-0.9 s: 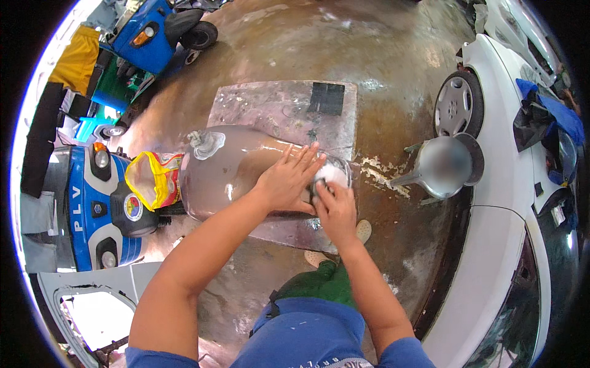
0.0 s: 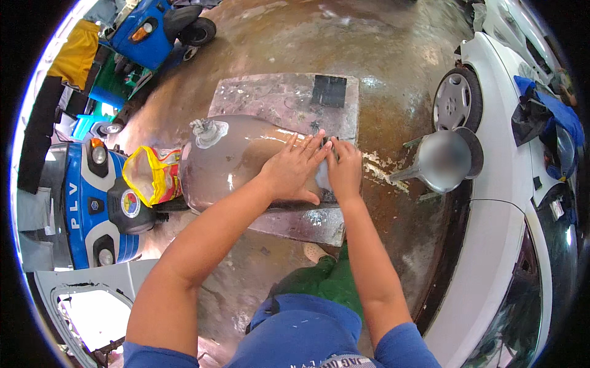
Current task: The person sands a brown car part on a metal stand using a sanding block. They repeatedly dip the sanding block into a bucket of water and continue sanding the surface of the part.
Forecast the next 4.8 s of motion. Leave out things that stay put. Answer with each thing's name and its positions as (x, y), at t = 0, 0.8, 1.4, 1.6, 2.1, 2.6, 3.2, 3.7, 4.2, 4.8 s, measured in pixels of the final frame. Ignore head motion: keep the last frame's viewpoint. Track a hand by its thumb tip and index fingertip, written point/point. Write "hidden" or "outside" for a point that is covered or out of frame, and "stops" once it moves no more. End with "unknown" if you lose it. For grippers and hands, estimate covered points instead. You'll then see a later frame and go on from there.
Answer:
small dark sanding block: (332, 147) (330, 146) (331, 174) (329, 171) (344, 167) (331, 173) (344, 163) (345, 172) (343, 176) (347, 173)
left hand: (315, 203)/(327, 144) (314, 203)/(323, 145) (313, 202)/(316, 151) (313, 202)/(317, 150) (313, 202)/(323, 156) (313, 202)/(319, 154) (313, 195)/(318, 149) (312, 183)/(323, 153) (319, 183)/(330, 154) (321, 189)/(334, 154)
right hand: (325, 158)/(328, 146) (328, 155)/(333, 143) (330, 183)/(336, 171) (332, 178)/(336, 167) (338, 173)/(343, 165) (335, 176)/(338, 169) (343, 169)/(345, 163) (345, 177)/(349, 172) (342, 183)/(346, 175) (345, 180)/(348, 176)

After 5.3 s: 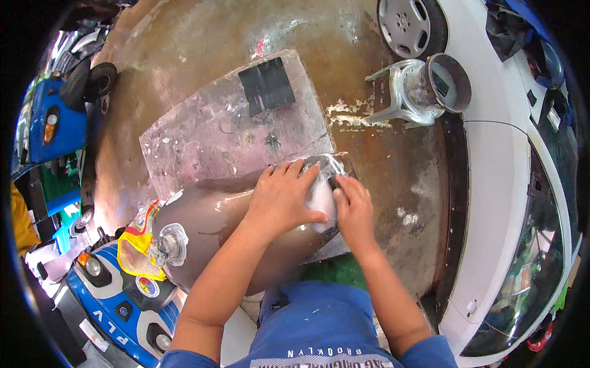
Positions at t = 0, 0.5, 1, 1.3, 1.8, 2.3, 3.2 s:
small dark sanding block: (334, 183) (324, 194) (332, 175) (329, 172) (323, 199) (311, 180) (315, 196)
left hand: (320, 219)/(313, 168) (319, 221)/(314, 166) (318, 218)/(312, 165) (321, 219)/(313, 164) (311, 232)/(289, 177) unknown
right hand: (336, 196)/(337, 181) (331, 198)/(332, 184) (333, 190)/(334, 174) (331, 182)/(333, 168) (323, 208)/(323, 191) (314, 194)/(311, 176) (316, 199)/(315, 182)

